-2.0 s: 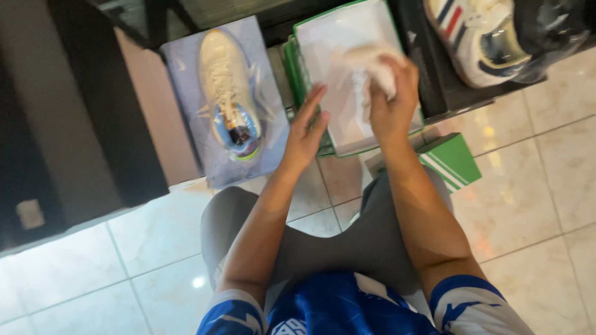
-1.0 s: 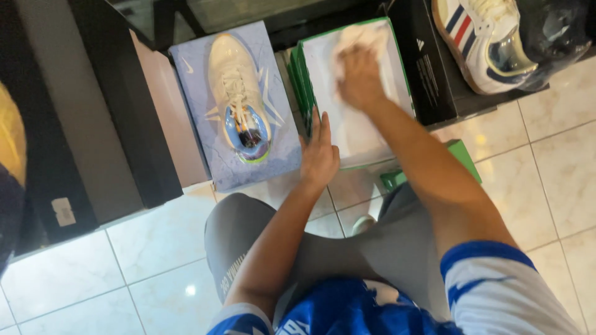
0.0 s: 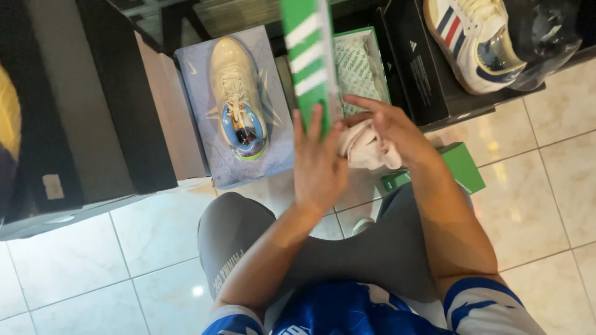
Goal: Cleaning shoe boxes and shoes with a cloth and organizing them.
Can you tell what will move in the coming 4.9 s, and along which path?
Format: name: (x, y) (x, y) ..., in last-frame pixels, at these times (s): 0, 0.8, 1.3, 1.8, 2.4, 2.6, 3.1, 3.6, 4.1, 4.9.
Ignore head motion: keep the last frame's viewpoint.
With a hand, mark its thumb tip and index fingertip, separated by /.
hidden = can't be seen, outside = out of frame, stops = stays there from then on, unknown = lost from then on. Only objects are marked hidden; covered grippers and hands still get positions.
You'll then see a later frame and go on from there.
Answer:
pale pink cloth: (367, 147) (400, 127) (389, 169) (389, 168) (476, 237) (544, 298) (511, 279) (477, 267) (482, 135) (340, 81)
green striped shoe box lid: (312, 65) (333, 89) (342, 94) (341, 101) (353, 120) (479, 194) (548, 239) (491, 211) (486, 169) (486, 169)
green shoe box base: (359, 74) hidden hidden hidden hidden hidden (524, 207) (477, 179) (465, 165) (438, 133)
left hand: (335, 150)/(341, 121) (304, 114)/(286, 94) (319, 119)/(303, 100) (327, 124)/(314, 116) (325, 178)/(316, 157) (458, 222)/(459, 184) (470, 200)/(462, 190) (474, 196)/(460, 190) (373, 155)/(356, 136) (339, 136)/(324, 126)
right hand: (374, 118)/(347, 106) (392, 113)/(403, 86) (379, 143)/(390, 117) (378, 140)/(393, 123) (488, 241)/(470, 154) (551, 288)/(532, 223) (551, 272)/(528, 245) (486, 246)/(480, 242) (486, 166)/(489, 142) (330, 107)/(326, 82)

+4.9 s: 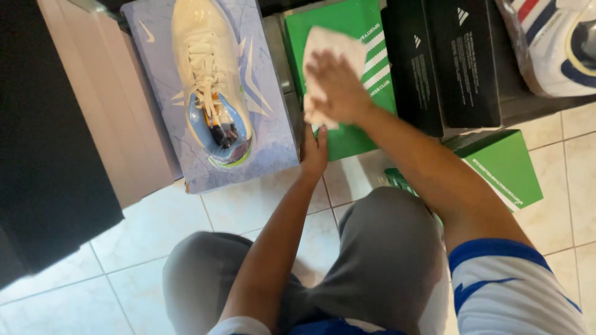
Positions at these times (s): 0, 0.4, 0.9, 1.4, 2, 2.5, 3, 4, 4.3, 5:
pale pink cloth: (331, 61) (286, 43) (332, 11) (383, 137) (377, 135) (328, 135) (312, 62) (329, 136) (367, 159) (410, 196)
green striped shoe box lid: (343, 79) (343, 79) (343, 79) (343, 79) (343, 79) (343, 79) (343, 79) (354, 94) (364, 70) (351, 95)
left hand: (322, 132)/(307, 116) (325, 129)/(307, 114) (320, 135)/(301, 120) (326, 144)/(307, 128) (324, 143)/(306, 127) (345, 164)/(330, 136) (292, 50)/(292, 54) (339, 138)/(311, 125) (373, 145)/(356, 125) (406, 192)/(406, 168)
right hand: (314, 94)/(312, 60) (277, 36)/(282, 21) outside (380, 132)/(397, 116) (355, 165)/(347, 148) (350, 157)/(347, 108) (342, 134)/(350, 101) (379, 117)/(385, 92) (370, 132)/(383, 99) (423, 116)/(415, 83)

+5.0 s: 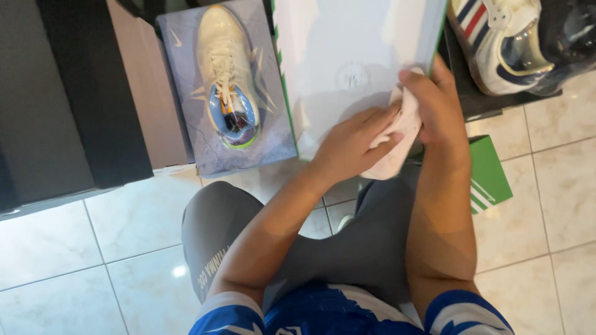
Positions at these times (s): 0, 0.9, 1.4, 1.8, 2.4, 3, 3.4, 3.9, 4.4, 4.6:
pale pink cloth: (396, 135) (278, 63) (351, 115) (388, 145) (376, 203) (325, 143) (343, 174) (339, 179) (335, 188) (336, 186)
green striped shoe box lid: (354, 74) (302, 122) (388, 67) (375, 79) (394, 76) (381, 81) (372, 88) (356, 97) (342, 98) (343, 103)
left hand: (393, 133)/(395, 111) (297, 78)/(304, 56) (339, 128)/(349, 124) (380, 163)/(389, 148) (404, 162)/(388, 120) (333, 116)/(314, 76) (356, 143)/(328, 113) (349, 150)/(325, 125) (342, 165)/(317, 136) (336, 158)/(308, 135)
right hand: (409, 79)/(405, 56) (361, 134)/(351, 104) (448, 82)/(432, 62) (427, 87)/(429, 62) (440, 162)/(432, 96) (414, 108)/(428, 95) (405, 114)/(409, 112) (389, 120)/(401, 106) (375, 125)/(383, 112) (369, 124)/(381, 112)

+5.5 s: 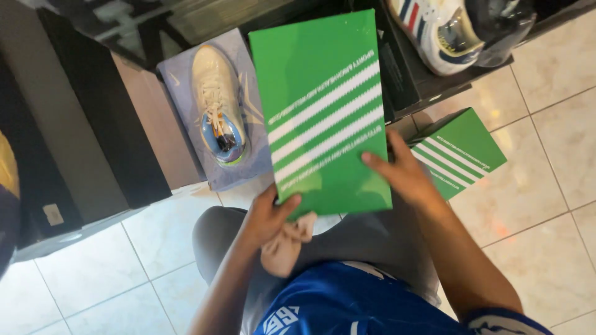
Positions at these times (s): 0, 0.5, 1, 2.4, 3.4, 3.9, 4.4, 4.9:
pale pink cloth: (287, 247) (407, 314) (468, 235) (386, 102) (323, 110) (322, 108) (337, 156) (336, 114)
green striped shoe box lid: (323, 116) (502, 215) (529, 222) (515, 184) stops
green shoe box base: hidden hidden (511, 189) (454, 200) stops
left hand: (301, 196)/(296, 187) (450, 289)/(431, 253) (502, 238)/(484, 222) (370, 164)/(361, 147) (373, 167)/(364, 151) stops
right hand: (359, 159)/(368, 133) (533, 294)/(550, 268) (546, 260)/(548, 257) (387, 126)/(386, 100) (314, 104)/(321, 104) (326, 137)/(320, 122) (324, 175)/(315, 157) (332, 104)/(340, 103)

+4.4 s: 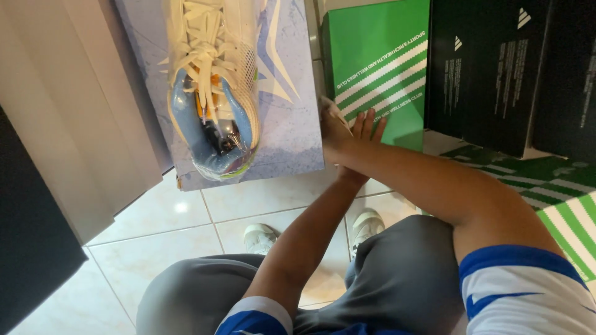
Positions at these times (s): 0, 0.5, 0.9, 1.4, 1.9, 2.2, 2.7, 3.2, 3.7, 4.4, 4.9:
pale pink cloth: (333, 114) (357, 43) (382, 53) (398, 149) (372, 195) (368, 198) (391, 195) (413, 191) hidden outside outside
green striped shoe box lid: (378, 76) (378, 76) (378, 76) (378, 76) (378, 76) (378, 76) (378, 76) (403, 66) outside outside outside
left hand: (383, 149)/(379, 126) (383, 153)/(378, 124) (379, 156)/(373, 130) (375, 167)/(372, 145) (369, 173)/(366, 153) (365, 177)/(367, 154) (373, 170)/(388, 152) (413, 145)/(427, 98) (156, 144)/outside (186, 112)/(217, 3) (73, 135)/outside
right hand: (304, 137)/(300, 104) (357, 21)/(371, 24) (393, 33)/(400, 18) (404, 140)/(406, 141) (372, 198)/(375, 179) (361, 198)/(356, 191) (396, 194)/(398, 186) (418, 214)/(419, 191) outside outside unknown

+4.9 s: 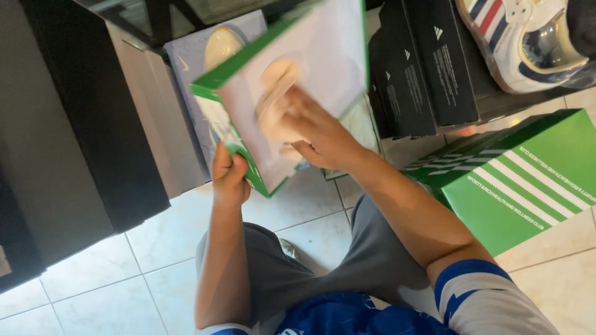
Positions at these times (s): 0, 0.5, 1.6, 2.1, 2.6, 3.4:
pale pink cloth: (277, 100) (427, 179) (427, 184) (381, 171) (378, 175) (375, 179)
green striped shoe box lid: (284, 93) (359, 96) (342, 116) (336, 129) (331, 128) (338, 133)
left hand: (237, 160)/(236, 127) (369, 183)/(376, 157) (335, 175)/(323, 165) (337, 176)/(317, 169) (323, 178)/(316, 173) (332, 183)/(315, 165)
right hand: (294, 131)/(287, 108) (420, 118)/(403, 106) (406, 155)/(408, 134) (372, 164)/(371, 142) (360, 171)/(369, 146) (371, 174)/(373, 147)

